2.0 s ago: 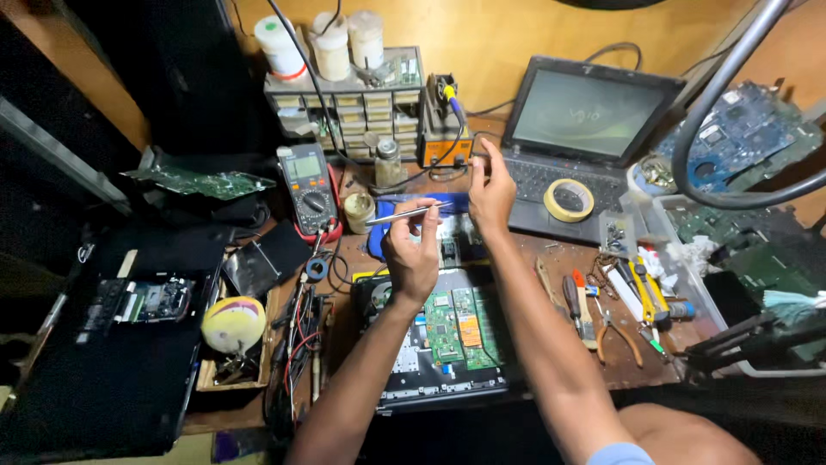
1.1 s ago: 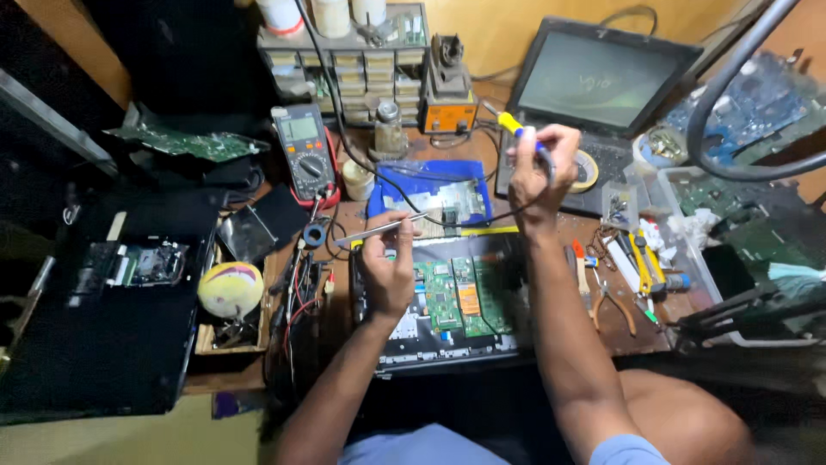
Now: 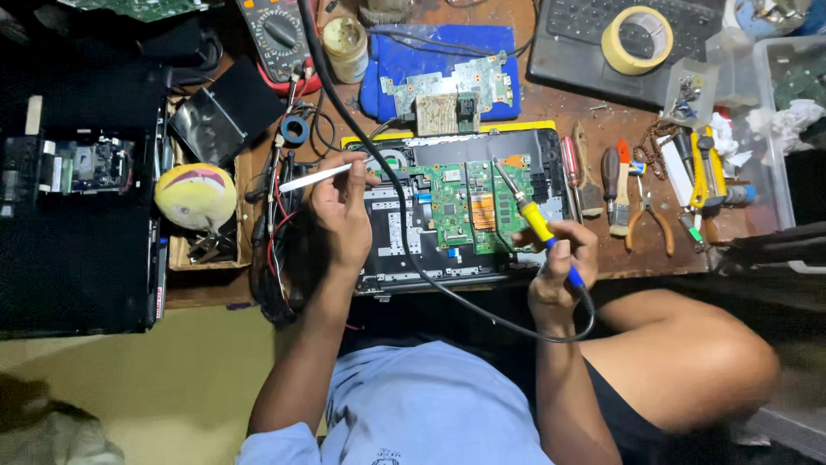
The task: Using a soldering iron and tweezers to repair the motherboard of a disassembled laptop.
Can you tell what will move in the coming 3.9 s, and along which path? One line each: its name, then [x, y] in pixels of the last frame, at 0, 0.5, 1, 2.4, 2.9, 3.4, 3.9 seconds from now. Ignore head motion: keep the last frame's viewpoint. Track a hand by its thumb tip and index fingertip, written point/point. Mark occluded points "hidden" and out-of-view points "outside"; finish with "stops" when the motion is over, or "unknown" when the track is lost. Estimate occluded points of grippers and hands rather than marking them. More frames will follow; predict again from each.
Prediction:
blue and yellow soldering iron: [538, 225] [513, 234] [523, 212] [540, 167] [461, 159] [477, 168] [478, 166]
metal tweezers: [328, 173] [361, 173] [390, 181] [310, 83] [303, 57] stops
left hand: [358, 161]/[363, 157] [395, 172]/[395, 167] [398, 169]/[413, 166] [329, 76]/[327, 63] [315, 51]/[309, 49] [321, 46]/[318, 39] [323, 50]/[321, 43]
right hand: [562, 240]/[548, 223] [511, 248]/[513, 232] [481, 238]/[511, 220] [502, 220]/[499, 195] [461, 174]/[475, 156] [472, 182]/[487, 166] [476, 179]/[489, 164]

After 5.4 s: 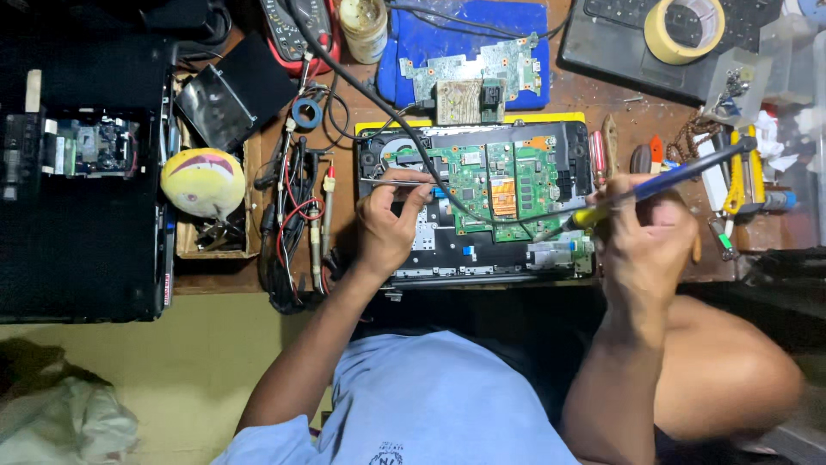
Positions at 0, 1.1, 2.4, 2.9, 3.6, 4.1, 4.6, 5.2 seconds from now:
blue and yellow soldering iron: [607, 208] [587, 219] [542, 223] [538, 224] [541, 226] [539, 228] stops
metal tweezers: [398, 182] [412, 174] [444, 183] [449, 185] [451, 186] [453, 187] [449, 188] [442, 184]
left hand: [425, 185]/[427, 183] [433, 175]/[436, 172] [467, 182]/[468, 177] [468, 185]/[470, 179] [469, 185]/[471, 180] [468, 186]/[473, 181] [467, 186]/[468, 182] [463, 184]/[465, 179]
right hand: [617, 175]/[614, 182] [586, 224]/[606, 224] [547, 225]/[554, 224] [546, 228]/[551, 225] [546, 229]/[552, 226] [542, 230]/[548, 231] [545, 231]/[550, 230] [538, 233]/[545, 230]

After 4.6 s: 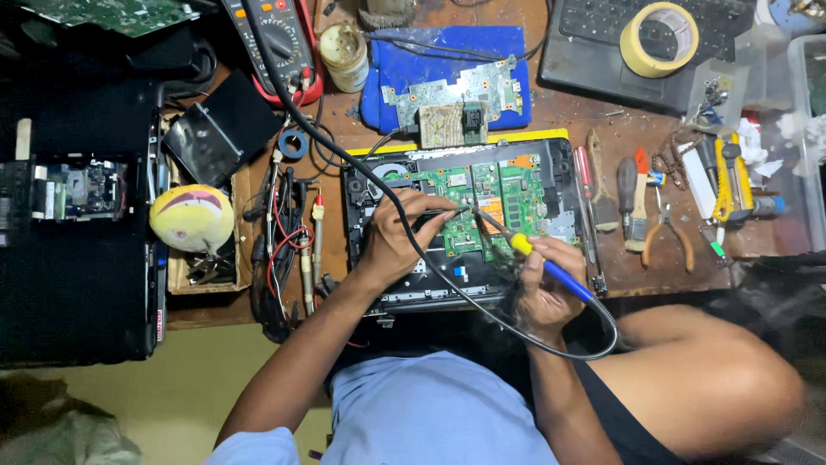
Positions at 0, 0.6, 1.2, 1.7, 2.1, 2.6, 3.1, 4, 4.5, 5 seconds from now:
blue and yellow soldering iron: [527, 248] [521, 249] [514, 251] [519, 250] [518, 251] [513, 251] [510, 251] [514, 251] [521, 249] [524, 249]
right hand: [531, 251]/[536, 250] [524, 254]/[531, 250] [517, 257]/[524, 250] [522, 255]/[530, 250] [521, 257]/[529, 252] [511, 256]/[520, 251] [510, 258]/[518, 252] [516, 257]/[524, 250] [525, 258]/[532, 251] [527, 253]/[534, 250]

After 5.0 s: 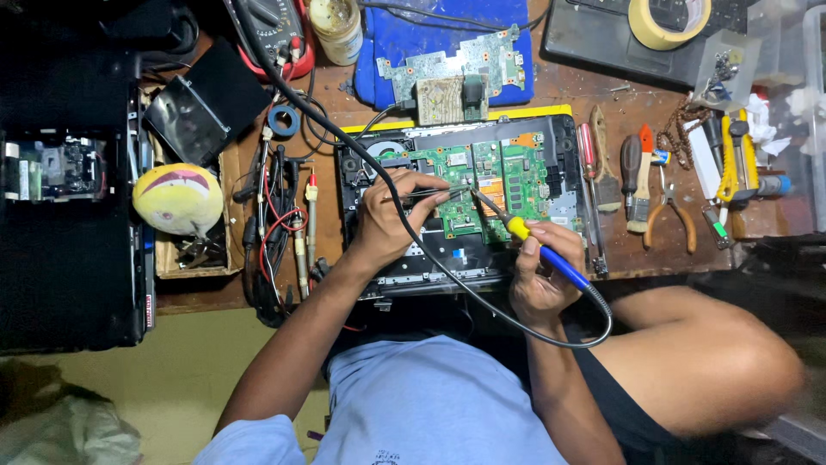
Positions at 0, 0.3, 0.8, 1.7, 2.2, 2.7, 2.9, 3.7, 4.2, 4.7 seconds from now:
blue and yellow soldering iron: [524, 232] [524, 232] [537, 229] [533, 187] [589, 194] [503, 139] [473, 128] [488, 109] stops
metal tweezers: [425, 194] [424, 193] [405, 188] [430, 75] [486, 66] [339, 110] [337, 113] [351, 123] stops
worn beige block with black connector: [450, 99] [450, 99] [450, 99] [452, 101] [513, 88] [505, 91] stops
left hand: [444, 193]/[444, 184] [446, 194]/[446, 185] [435, 185]/[437, 175] [437, 124]/[442, 66] [497, 108]/[498, 58] [372, 116]/[378, 103] [347, 131]/[367, 116] [368, 146]/[382, 135] stops
right hand: [527, 237]/[534, 233] [528, 238]/[535, 233] [545, 239]/[551, 229] [538, 200]/[545, 185] [598, 213]/[607, 198] [504, 153]/[513, 136] [476, 137]/[485, 124] [498, 113]/[502, 104] [498, 106]/[503, 98] [502, 102]/[506, 92]

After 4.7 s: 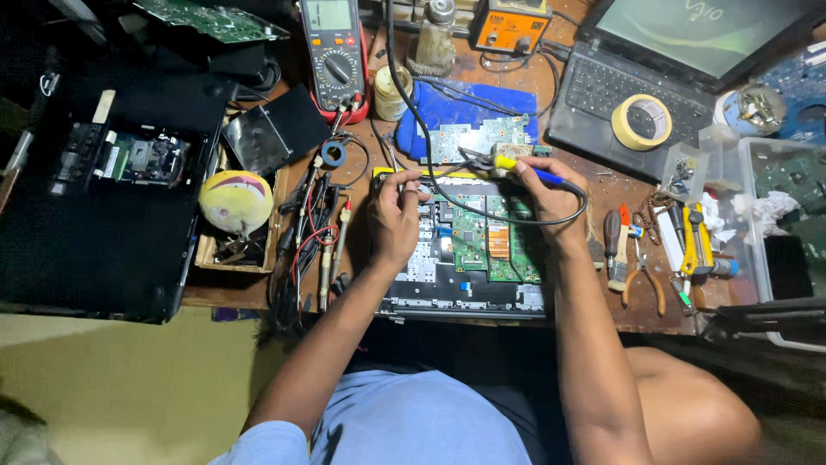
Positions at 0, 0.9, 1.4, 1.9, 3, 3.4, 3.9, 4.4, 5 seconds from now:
blue and yellow soldering iron: [508, 164] [489, 174] [491, 172] [501, 164] [503, 166] [538, 158] [567, 166] [580, 164] [551, 157]
metal tweezers: [398, 164] [396, 161] [396, 160] [395, 162] [394, 163] [407, 149] [443, 113] [454, 101] [412, 138]
small loose circuit board: [475, 138] [475, 138] [475, 138] [475, 138] [475, 138] [475, 138] [486, 139] [492, 118] [474, 132]
left hand: [407, 182]/[417, 177] [406, 185]/[416, 178] [404, 186]/[415, 178] [406, 183]/[416, 179] [406, 183]/[418, 177] [415, 171]/[430, 161] [443, 160]/[445, 128] [452, 121]/[449, 121] [422, 163]/[423, 145]
right hand: [519, 164]/[521, 158] [499, 200]/[487, 190] [501, 194]/[489, 184] [504, 169]/[507, 161] [511, 168]/[516, 160] [548, 165]/[557, 155] [577, 177]/[588, 169] [591, 180]/[603, 171] [562, 166]/[568, 158]

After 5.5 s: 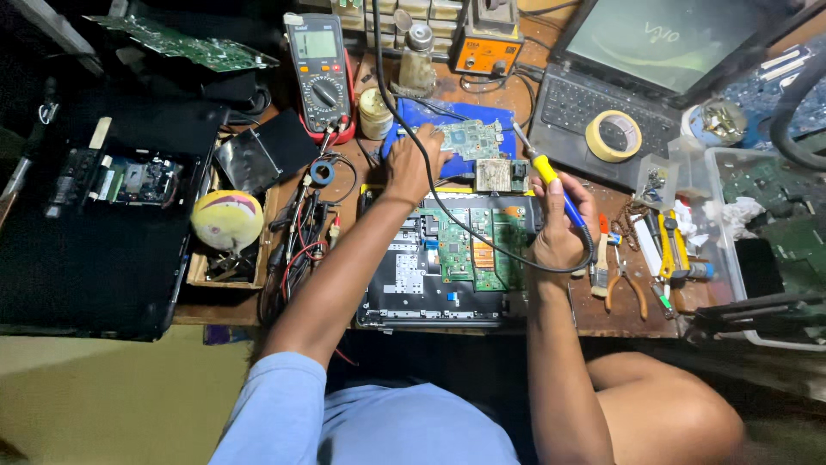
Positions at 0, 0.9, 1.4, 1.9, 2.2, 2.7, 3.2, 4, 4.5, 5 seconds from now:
blue and yellow soldering iron: [546, 172] [474, 155] [478, 154] [482, 155] [476, 154] [478, 153] [480, 154] [460, 161] stops
metal tweezers: [404, 133] [372, 214] [377, 215] [379, 215] [379, 214] [384, 217] stops
left hand: [449, 155]/[441, 143] [373, 215]/[378, 201] [377, 214]/[384, 203] stops
right hand: [557, 181]/[565, 175] [482, 156]/[487, 151] [483, 150]/[487, 147] [487, 153]/[493, 150] [485, 153]/[490, 150] [485, 149]/[490, 147] [490, 150]/[496, 147] [466, 183]/[458, 175] stops

